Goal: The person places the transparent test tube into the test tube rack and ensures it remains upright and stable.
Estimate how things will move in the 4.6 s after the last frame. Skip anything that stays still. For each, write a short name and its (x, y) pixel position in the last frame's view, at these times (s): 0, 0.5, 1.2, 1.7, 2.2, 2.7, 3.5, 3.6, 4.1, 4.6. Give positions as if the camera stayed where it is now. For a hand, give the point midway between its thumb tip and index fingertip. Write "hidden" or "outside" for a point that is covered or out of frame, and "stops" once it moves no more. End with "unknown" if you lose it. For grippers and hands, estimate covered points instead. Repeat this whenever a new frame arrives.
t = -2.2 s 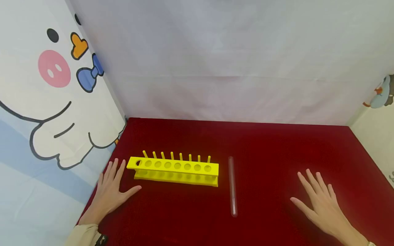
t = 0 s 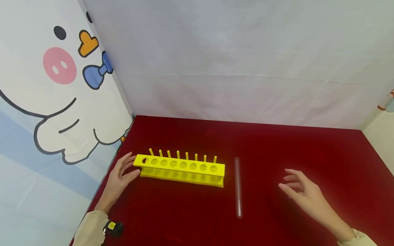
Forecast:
right hand: (274, 175) (267, 176) (255, 174) (250, 170) (244, 168) (239, 167) (230, 171) stops

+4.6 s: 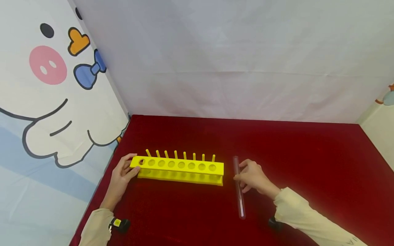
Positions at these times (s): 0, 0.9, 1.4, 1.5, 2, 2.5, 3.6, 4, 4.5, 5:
transparent test tube: (239, 187) (241, 184) (242, 181) (242, 180) (242, 177) (241, 176) (240, 173) (240, 172) (239, 170) (238, 168)
right hand: (232, 169) (235, 166) (235, 163) (235, 163) (236, 160) stops

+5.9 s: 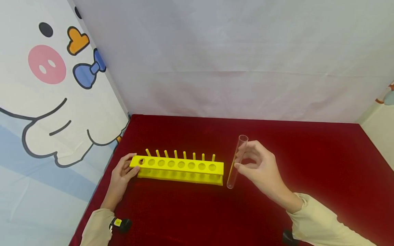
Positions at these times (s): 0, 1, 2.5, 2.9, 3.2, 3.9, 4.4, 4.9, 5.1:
transparent test tube: (236, 163) (233, 159) (226, 149) (222, 147) (219, 147) (216, 148) (216, 150) stops
right hand: (232, 155) (229, 152) (222, 144) (219, 142) (216, 141) (213, 142) (212, 144) (212, 146) (212, 147)

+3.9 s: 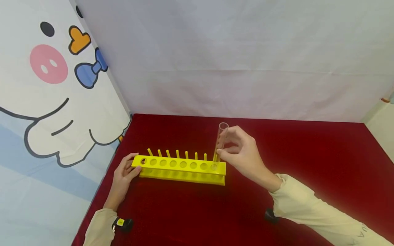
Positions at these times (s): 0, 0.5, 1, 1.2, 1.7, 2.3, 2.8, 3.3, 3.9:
transparent test tube: (219, 148) (218, 150) (218, 151) (217, 152) (216, 154) (216, 155) (216, 156) stops
right hand: (215, 142) (215, 144) (214, 146) (214, 148) (213, 149) (212, 150) (212, 151) stops

